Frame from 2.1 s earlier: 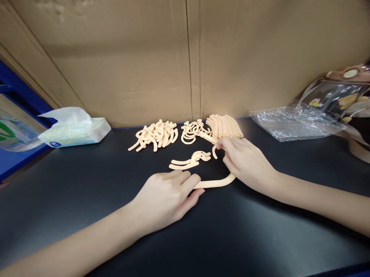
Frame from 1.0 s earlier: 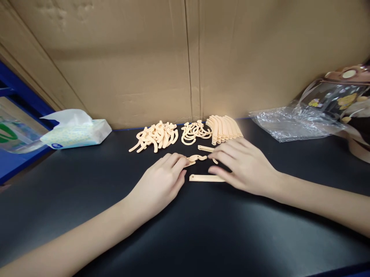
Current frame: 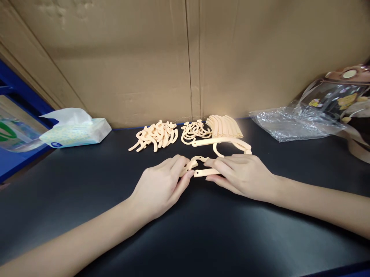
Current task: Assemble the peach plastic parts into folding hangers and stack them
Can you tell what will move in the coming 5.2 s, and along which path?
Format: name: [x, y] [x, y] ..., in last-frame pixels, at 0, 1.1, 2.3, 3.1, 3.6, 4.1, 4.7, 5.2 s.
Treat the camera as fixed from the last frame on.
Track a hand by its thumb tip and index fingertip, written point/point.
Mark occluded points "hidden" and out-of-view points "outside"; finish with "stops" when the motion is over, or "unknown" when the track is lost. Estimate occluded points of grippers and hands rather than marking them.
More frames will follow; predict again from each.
peach plastic folding hanger: [230, 150] [229, 155] [227, 158] [223, 158] [216, 157] [220, 171] [216, 159] [218, 160]
small peach hanger extension piece: [188, 167] [193, 182] [189, 185] [190, 188] [171, 185] [149, 182] [148, 167] [169, 146]
left hand: [190, 170]/[188, 170] [200, 186]/[184, 187] [197, 182]/[182, 188] [200, 187]/[188, 189] [197, 185]/[187, 189] [204, 202]/[185, 201] [190, 166]/[183, 168] [199, 178]/[186, 169]
right hand: [209, 174]/[208, 165] [210, 182]/[210, 177] [208, 183]/[215, 182] [208, 185]/[214, 184] [219, 157]/[216, 159] [214, 153]/[214, 159] [217, 151]/[213, 153] [217, 153]/[213, 152]

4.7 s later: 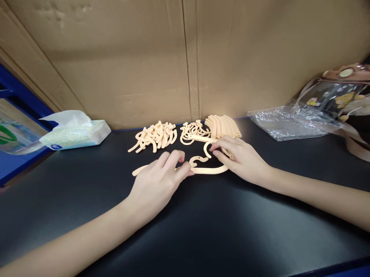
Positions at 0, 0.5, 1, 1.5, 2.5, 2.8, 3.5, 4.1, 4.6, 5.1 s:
peach plastic folding hanger: [214, 159] [216, 160] [216, 160] [217, 160] [212, 160] [212, 160] [204, 161] [203, 162] [199, 172] [185, 175]
small peach hanger extension piece: [147, 168] [168, 148] [181, 140] [206, 161] [210, 165] [205, 163] [192, 160] [190, 155] [180, 165] [182, 159]
small peach hanger extension piece: [193, 162] [193, 162] [193, 162] [193, 162] [193, 162] [193, 162] [193, 162] [193, 162] [197, 163] [201, 163]
left hand: [188, 167]/[182, 168] [198, 178]/[185, 170] [193, 177]/[192, 176] [194, 187]/[206, 183] [191, 178]/[204, 173] [191, 181]/[204, 175] [185, 167]/[189, 162] [184, 162]/[187, 146] [194, 171]/[180, 155] [180, 167]/[182, 157]
right hand: [215, 152]/[212, 153] [215, 154]/[211, 152] [216, 154]/[211, 152] [215, 156]/[210, 152] [222, 161]/[214, 160] [222, 157]/[215, 162] [218, 165]/[208, 167] [213, 175]/[203, 167] [209, 195]/[191, 161] [206, 177]/[200, 158]

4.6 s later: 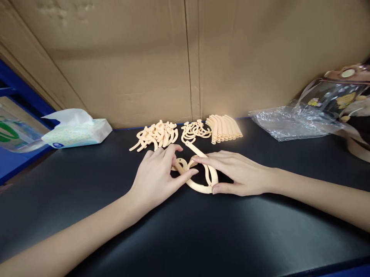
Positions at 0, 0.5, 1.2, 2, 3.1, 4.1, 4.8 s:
peach plastic folding hanger: [201, 170] [186, 173] [171, 167] [172, 168] [186, 166] [188, 165] [191, 168]
small peach hanger extension piece: [199, 160] [202, 161] [211, 173] [208, 158] [216, 156] [216, 164] [217, 171]
left hand: [195, 169]/[181, 153] [181, 166]/[183, 156] [165, 158]/[172, 162] [170, 156]/[175, 156] [191, 176]/[187, 180] [194, 176]/[198, 174] [196, 181]/[197, 183]
right hand: [210, 192]/[192, 160] [207, 175]/[201, 157] [207, 175]/[220, 172] [222, 163]/[208, 164] [217, 159]/[212, 159] [209, 172]/[214, 175] [212, 174]/[220, 171]

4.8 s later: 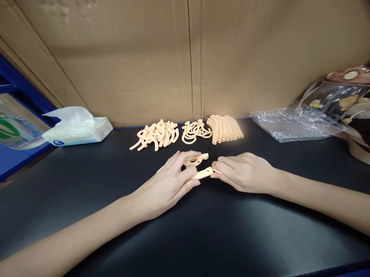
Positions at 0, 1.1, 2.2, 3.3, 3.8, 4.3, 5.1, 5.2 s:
peach plastic folding hanger: [192, 168] [193, 171] [194, 171] [179, 183] [179, 176] [191, 179] [202, 176] [203, 176]
small peach hanger extension piece: [218, 172] [220, 176] [222, 179] [202, 182] [200, 189] hidden hidden hidden
left hand: [196, 181]/[197, 183] [197, 183]/[198, 184] [198, 185]/[199, 185] [181, 161]/[180, 152] [185, 168]/[183, 153] [194, 176]/[191, 164] [182, 173]/[192, 163] [184, 176]/[194, 163]
right hand: [213, 174]/[221, 172] [211, 178]/[221, 175] [212, 178]/[223, 178] [210, 215]/[213, 206] [221, 199]/[200, 208] [221, 171]/[205, 180] [216, 159]/[211, 163] [215, 158]/[211, 163]

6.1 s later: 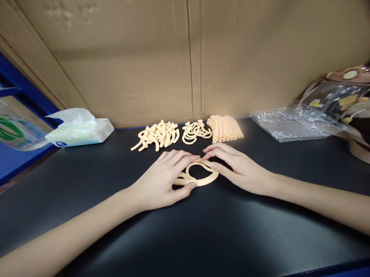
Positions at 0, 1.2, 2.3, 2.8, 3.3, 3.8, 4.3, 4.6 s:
peach plastic folding hanger: [198, 172] [156, 162] [149, 161] stops
long curved peach hanger arm: hidden hidden [237, 125] [238, 125] [240, 124] [241, 124] [245, 129] [229, 183]
long curved peach hanger arm: hidden hidden [235, 125] [235, 125] [236, 125] [238, 125] [235, 125] [215, 172]
left hand: [195, 183]/[201, 162] [147, 169]/[163, 157] [205, 199]/[211, 170] [202, 200]/[210, 172] [202, 201]/[209, 172] [202, 201]/[209, 172] [198, 190]/[205, 161] [193, 172]/[196, 147]
right hand: [210, 164]/[204, 162] [214, 170]/[214, 176] [241, 117]/[241, 117] unknown

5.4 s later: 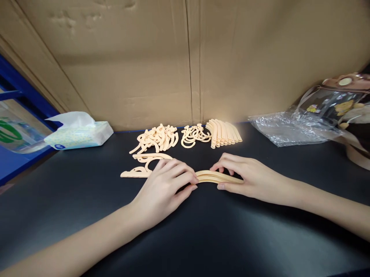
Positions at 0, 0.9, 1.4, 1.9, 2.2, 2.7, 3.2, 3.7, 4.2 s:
long curved peach hanger arm: [219, 175] [215, 174] [212, 177] [213, 182] [212, 184] [214, 186] stops
long curved peach hanger arm: [216, 179] [212, 179] [211, 183] [210, 191] [207, 193] [212, 196] stops
peach plastic hanger hook: hidden hidden [201, 132] [198, 130] [192, 128] [214, 160] [220, 154] [220, 159] [219, 160]
left hand: [194, 184]/[196, 187] [193, 186]/[202, 183] [191, 189]/[199, 187] [187, 193]/[195, 193] [187, 196]/[194, 196] [188, 197]/[197, 198] [192, 193]/[201, 195] [192, 194]/[201, 195] [191, 194]/[199, 188]
right hand: [219, 187]/[212, 176] [214, 184]/[208, 176] [205, 131]/[207, 133] [199, 129]/[202, 133] [201, 135]/[202, 139] [222, 170]/[228, 175] [230, 163]/[234, 168] [221, 168]/[232, 172] [217, 170]/[232, 173]

